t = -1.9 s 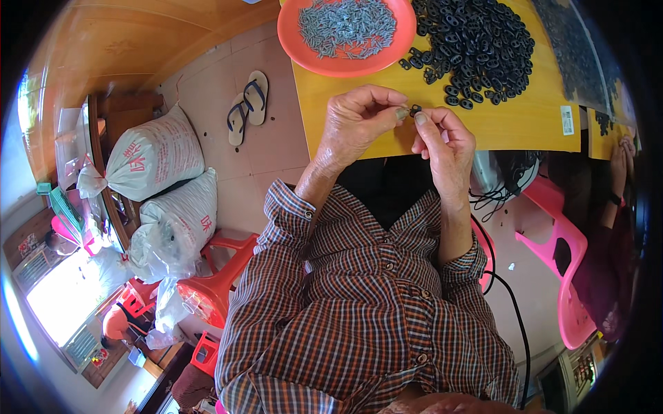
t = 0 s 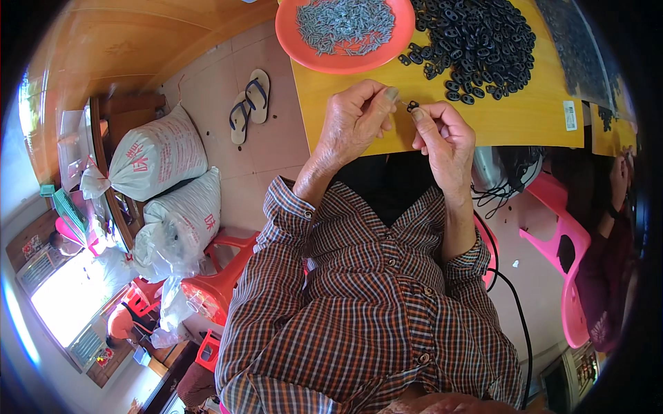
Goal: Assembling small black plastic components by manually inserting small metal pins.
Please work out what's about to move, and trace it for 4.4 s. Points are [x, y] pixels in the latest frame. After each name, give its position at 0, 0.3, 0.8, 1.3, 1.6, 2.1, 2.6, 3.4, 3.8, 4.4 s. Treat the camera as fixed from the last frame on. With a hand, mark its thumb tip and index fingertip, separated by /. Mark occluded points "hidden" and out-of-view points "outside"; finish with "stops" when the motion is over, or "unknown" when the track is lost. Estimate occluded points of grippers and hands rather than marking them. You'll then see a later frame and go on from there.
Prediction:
small black plastic insert: [412, 107] [409, 106] [407, 106] [411, 108] [408, 108] [411, 105] [410, 108] [484, 109] [464, 104] [447, 100]
black oval plastic housing: [453, 96] [453, 96] [453, 96] [453, 96] [453, 96] [453, 96] [453, 96] [451, 96] [435, 92] [426, 95]
left hand: [392, 95]/[396, 99] [397, 98]/[392, 104] [397, 103]/[397, 105] [399, 104]/[400, 107] [398, 103]/[398, 108] [400, 102]/[400, 104] [399, 104]/[399, 109] [444, 101]/[447, 90] [431, 96]/[437, 82] [422, 101]/[428, 85]
right hand: [417, 114]/[414, 115] [415, 114]/[413, 113] [415, 112]/[410, 119] [418, 111]/[414, 124] [414, 112]/[412, 124] [416, 112]/[414, 122] [415, 116]/[414, 125] [487, 114]/[482, 122] [469, 108]/[466, 117] [453, 105]/[448, 110]

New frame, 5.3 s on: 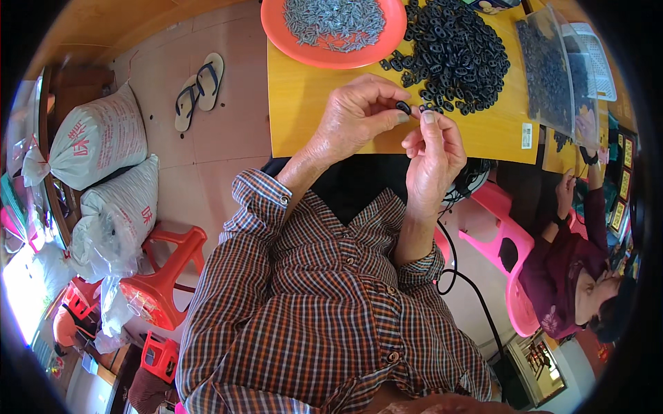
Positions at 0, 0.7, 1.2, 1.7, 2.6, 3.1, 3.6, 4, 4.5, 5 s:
small black plastic insert: [427, 110] [422, 111] [417, 112] [413, 113] [409, 112] [407, 111] [407, 110] [406, 111] stops
black oval plastic housing: [403, 108] [403, 106] [392, 96] [396, 95] [399, 101] stops
left hand: [402, 116]/[408, 100] [397, 118]/[410, 97] [390, 104]/[402, 85] [390, 101]/[401, 84] [394, 110]/[407, 89] [396, 114]/[408, 93] [397, 114]/[409, 96] [394, 113]/[408, 96] [394, 112]/[401, 102] [391, 113]/[397, 105]
right hand: [432, 115]/[424, 114] [429, 118]/[421, 118] [425, 119]/[418, 121] [418, 120]/[412, 123] [415, 118]/[408, 125] [411, 118]/[405, 124] stops

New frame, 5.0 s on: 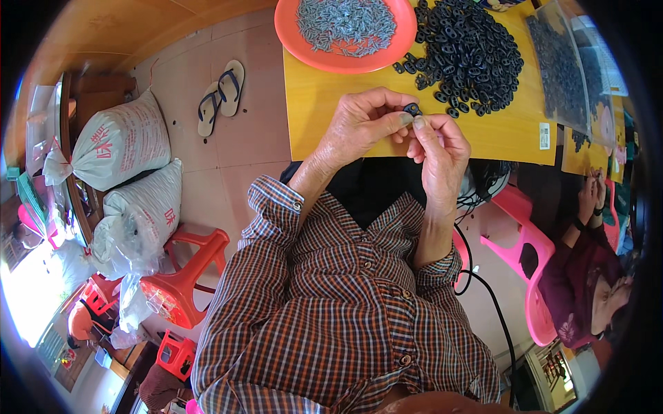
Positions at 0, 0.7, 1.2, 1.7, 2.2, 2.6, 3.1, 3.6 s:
black oval plastic housing: [411, 109] [409, 119] [407, 117] [344, 101] [333, 99] stops
left hand: [406, 116]/[412, 107] [404, 122]/[412, 114] [402, 125]/[408, 114] [339, 111]/[340, 99] [325, 109]/[326, 96] [323, 109]/[322, 95] [319, 109]/[318, 93] [366, 126]/[367, 114]
right hand: [422, 120]/[418, 124] [418, 125]/[417, 131] [415, 123]/[410, 124] [429, 128]/[433, 125] [447, 116]/[454, 108] [444, 120]/[448, 115] [427, 99]/[429, 87] [421, 96]/[424, 87]

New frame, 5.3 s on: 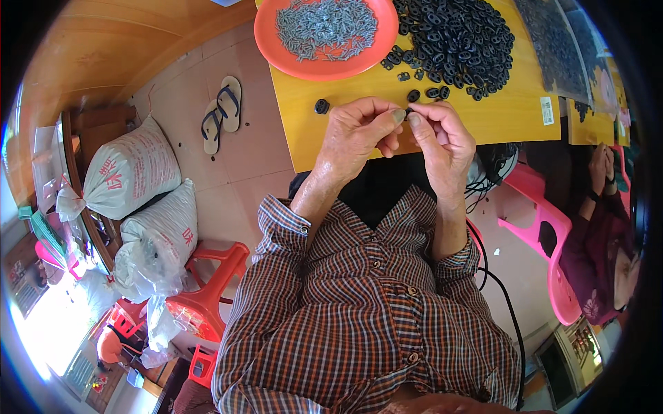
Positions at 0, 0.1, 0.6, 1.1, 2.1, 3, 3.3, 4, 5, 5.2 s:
small black plastic insert: [408, 112] [411, 115] [404, 126] [402, 124] [390, 118] [389, 117] [390, 115] [409, 112] [403, 111] [401, 111]
left hand: [397, 114]/[399, 115] [400, 118]/[403, 115] [397, 120]/[401, 114] [394, 119]/[398, 111] [341, 84]/[324, 58] [333, 78]/[333, 72] [336, 78]/[335, 70] [389, 109]/[386, 96] stops
right hand: [417, 119]/[415, 105] [420, 119]/[419, 108] [410, 130]/[407, 128] [411, 126]/[408, 126] [396, 124]/[396, 126] [396, 123]/[395, 124] [397, 123]/[397, 124] [417, 118]/[412, 122] [409, 119]/[407, 121] [408, 120]/[406, 123]

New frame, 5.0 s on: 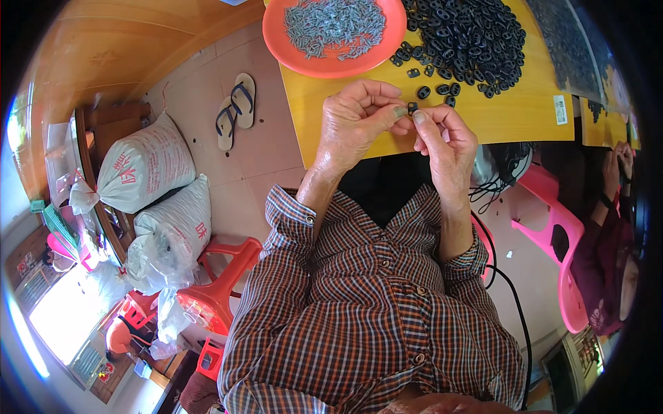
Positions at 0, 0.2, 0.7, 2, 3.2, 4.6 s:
left hand: [397, 108]/[396, 92] [397, 108]/[396, 94] [396, 110]/[394, 99] [394, 102]/[400, 95] [393, 106]/[398, 100] [395, 104]/[395, 108]

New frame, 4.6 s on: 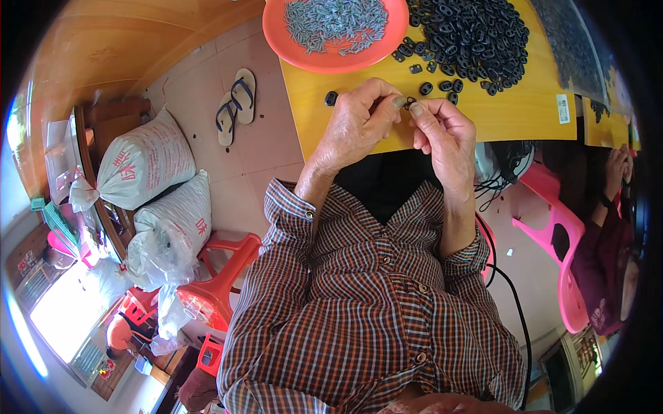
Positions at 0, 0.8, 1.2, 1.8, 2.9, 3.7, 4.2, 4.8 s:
black oval plastic housing: [426, 89] [426, 89] [427, 89] [420, 86] [412, 91] [410, 90] [407, 89] [413, 94]
small black plastic insert: [410, 102] [434, 110] [453, 111] [452, 108] [440, 100] [432, 97] stops
left hand: [397, 100]/[397, 103] [402, 103]/[402, 106] [423, 99]/[422, 83] [413, 88]/[421, 75] [410, 99]/[419, 77] [411, 96]/[416, 78] [408, 98]/[411, 74] [412, 105]/[416, 79]
right hand: [417, 108]/[412, 110] [440, 115]/[434, 121] [462, 114]/[455, 119] [461, 112]/[453, 119] [446, 103]/[442, 108] [440, 102]/[435, 98] [439, 105]/[437, 105] [435, 106]/[432, 112]

